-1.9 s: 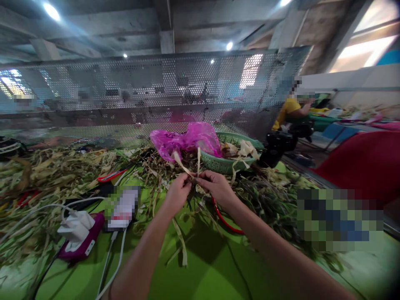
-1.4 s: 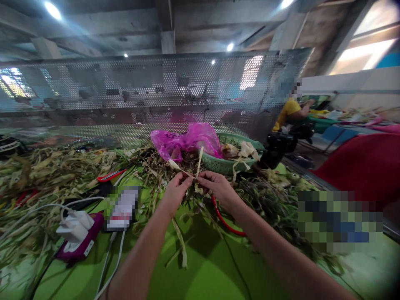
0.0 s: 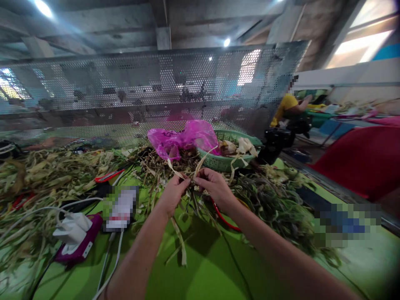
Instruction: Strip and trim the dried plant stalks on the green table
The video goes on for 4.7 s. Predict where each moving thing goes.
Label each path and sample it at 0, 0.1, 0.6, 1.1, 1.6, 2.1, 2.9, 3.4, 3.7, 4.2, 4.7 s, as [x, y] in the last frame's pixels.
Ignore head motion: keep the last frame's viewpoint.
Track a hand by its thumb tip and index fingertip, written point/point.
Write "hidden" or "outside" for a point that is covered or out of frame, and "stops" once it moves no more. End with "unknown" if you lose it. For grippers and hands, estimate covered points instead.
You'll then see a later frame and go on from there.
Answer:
left hand: [194, 178]/[192, 179] [193, 177]/[193, 178] [189, 176]/[186, 175] [187, 175]/[184, 174] [187, 174]/[186, 172] [191, 176]/[191, 175] [198, 182]/[198, 183] [197, 187]/[200, 187] [195, 179]/[191, 178] [187, 174]/[182, 173] [186, 173]/[187, 174]
right hand: [194, 179]/[196, 179] [194, 178]/[196, 178] [194, 178]/[197, 179] [192, 188]/[195, 191] [193, 188]/[197, 191] [197, 176]/[198, 176] [200, 170]/[201, 174] [198, 177]/[196, 177] [196, 178]/[193, 176] [187, 190]/[187, 195] [187, 195]/[191, 205]

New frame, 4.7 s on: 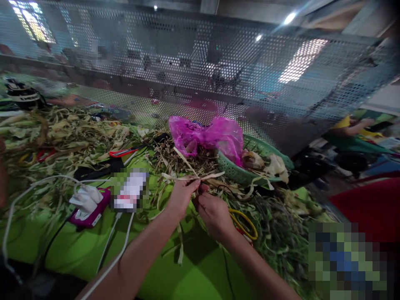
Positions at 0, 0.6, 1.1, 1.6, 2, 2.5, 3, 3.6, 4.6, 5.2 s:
left hand: [204, 180]/[204, 180] [203, 178]/[204, 182] [200, 176]/[197, 180] [196, 174]/[196, 178] [199, 176]/[197, 180] [198, 176]/[196, 179] [199, 177]/[195, 181] [199, 177]/[196, 180] [206, 183]/[204, 184] [203, 184]/[200, 183]
right hand: [198, 200]/[199, 210] [197, 199]/[202, 213] [194, 203]/[203, 215] [205, 195]/[203, 196] [207, 192]/[205, 195] [208, 192]/[206, 194] [213, 194]/[207, 195] [207, 192]/[206, 194] [212, 188]/[208, 185] [195, 203]/[188, 200]

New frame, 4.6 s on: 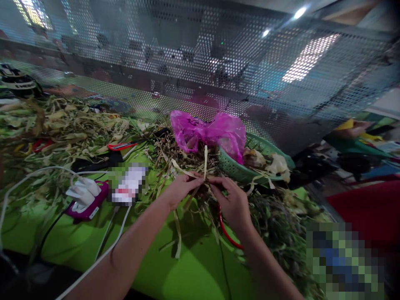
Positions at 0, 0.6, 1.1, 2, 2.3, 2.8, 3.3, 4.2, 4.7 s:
dried plant stalk with pale leaves: [205, 179] [200, 179] [208, 185] [208, 186] [207, 183] [208, 185] [207, 187] [200, 179] [200, 179]
left hand: [207, 180]/[205, 181] [204, 181]/[201, 179] [212, 187]/[209, 185] unknown
right hand: [213, 185]/[209, 182] [195, 200]/[188, 196] [216, 182]/[215, 183] [211, 186]/[211, 188] [227, 178]/[217, 181] [212, 183]/[210, 185] [209, 186]/[209, 187] [206, 192]/[207, 195] [204, 197]/[203, 199]

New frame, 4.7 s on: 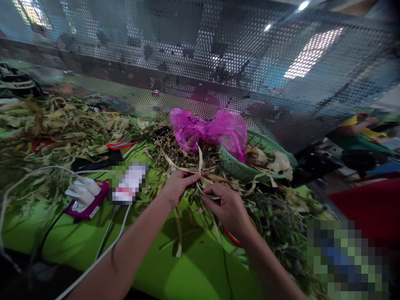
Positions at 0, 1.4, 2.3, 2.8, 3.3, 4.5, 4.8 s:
dried plant stalk with pale leaves: [201, 178] [205, 180] [202, 180] [209, 182] [204, 182] [206, 186] [206, 187]
left hand: [204, 176]/[202, 174] [204, 176]/[206, 176] [205, 180]/[204, 183] [211, 187]/[212, 187] [206, 185]/[203, 190] [207, 193]/[205, 196] [204, 195]/[203, 191]
right hand: [204, 196]/[204, 198] [214, 187]/[211, 188] [211, 187]/[206, 184] [214, 181]/[217, 185] [211, 185]/[210, 185] [211, 188]/[208, 186] [209, 190]/[206, 190]

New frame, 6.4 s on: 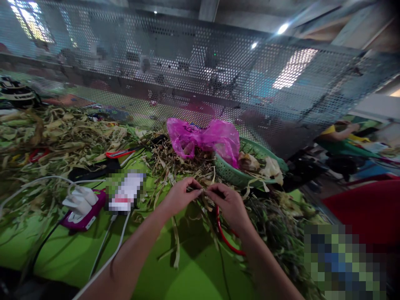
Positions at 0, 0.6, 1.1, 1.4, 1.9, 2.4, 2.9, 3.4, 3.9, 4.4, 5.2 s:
right hand: [207, 191]/[206, 193] [207, 192]/[205, 194] [207, 192]/[205, 194] [209, 192]/[206, 193] [208, 191]/[207, 193] [206, 190]/[206, 192] [206, 189]/[205, 191] [203, 195]/[200, 190] [207, 195]/[205, 190] [211, 192]/[211, 187] [213, 193]/[213, 188]

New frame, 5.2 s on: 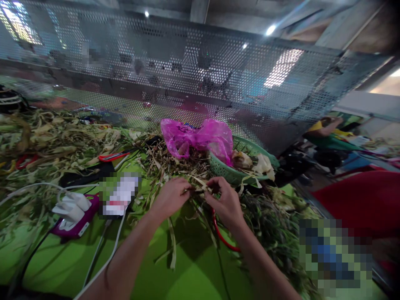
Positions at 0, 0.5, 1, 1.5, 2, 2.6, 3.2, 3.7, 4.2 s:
dried plant stalk with pale leaves: [200, 185] [197, 184] [197, 186] [194, 184] [193, 186] [201, 190] [198, 188] [194, 182] [192, 182]
left hand: [193, 190]/[195, 191] [193, 189]/[198, 192] [198, 189]/[199, 190] [192, 187]/[190, 188] [192, 190]/[196, 190] [203, 194]/[208, 190] [202, 199]/[203, 203] [198, 185]/[200, 186] [195, 184]/[192, 179]
right hand: [208, 192]/[208, 186] [205, 190]/[202, 182] [208, 185]/[207, 181] [204, 187]/[206, 194] [202, 190]/[199, 189] [204, 187]/[204, 186] [201, 190]/[200, 191] [205, 185]/[204, 181] [205, 188]/[204, 186]

